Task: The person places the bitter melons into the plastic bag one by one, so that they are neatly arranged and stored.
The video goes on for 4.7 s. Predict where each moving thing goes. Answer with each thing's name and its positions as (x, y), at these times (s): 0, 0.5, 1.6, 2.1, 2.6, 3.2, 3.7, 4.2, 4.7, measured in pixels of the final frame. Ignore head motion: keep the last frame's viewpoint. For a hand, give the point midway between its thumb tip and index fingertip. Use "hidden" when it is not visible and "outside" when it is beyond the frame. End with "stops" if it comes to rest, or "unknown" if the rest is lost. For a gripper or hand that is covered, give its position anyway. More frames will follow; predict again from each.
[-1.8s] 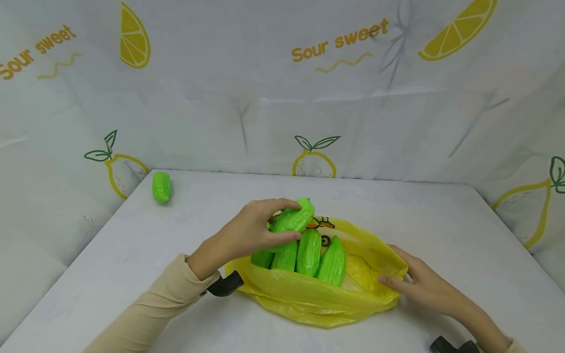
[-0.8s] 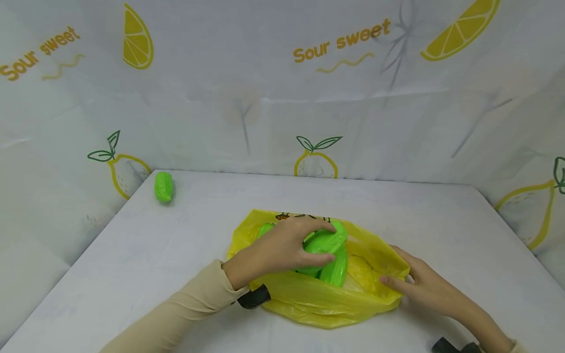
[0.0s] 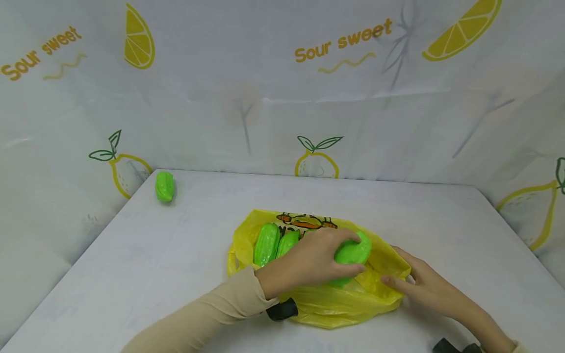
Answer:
green bitter melon: (351, 256) (360, 260) (360, 274) stops
left hand: (371, 256) (381, 259) (370, 276) (365, 265) (343, 248) (322, 234) (304, 221) (280, 214) (258, 207)

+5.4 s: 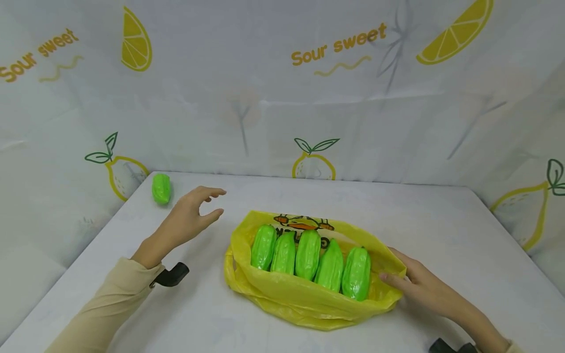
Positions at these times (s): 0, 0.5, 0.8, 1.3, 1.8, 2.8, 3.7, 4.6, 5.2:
green bitter melon: (162, 189) (162, 189) (162, 189) (162, 189) (162, 189) (168, 188) (181, 194) (186, 195) (191, 187)
left hand: (228, 202) (210, 198) (201, 194) (188, 189) (177, 185) (170, 190) (183, 197) (193, 196) (197, 188)

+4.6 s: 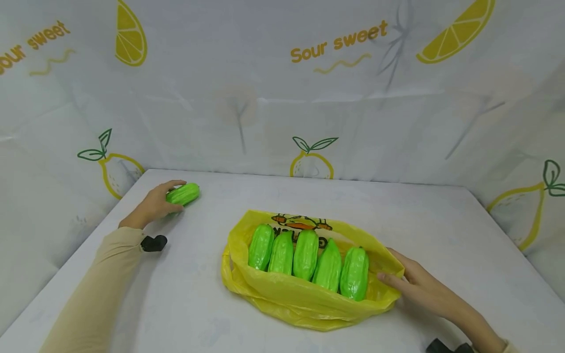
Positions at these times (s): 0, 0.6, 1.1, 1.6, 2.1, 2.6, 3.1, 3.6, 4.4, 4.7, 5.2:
green bitter melon: (183, 194) (187, 186) (191, 183) (206, 186) (224, 188) (246, 197) (273, 223) (297, 245) (306, 282) (306, 302) (303, 308)
left hand: (189, 194) (194, 187) (200, 183) (215, 183) (234, 188) (256, 200) (284, 225) (306, 248) (315, 285) (311, 306) (310, 305)

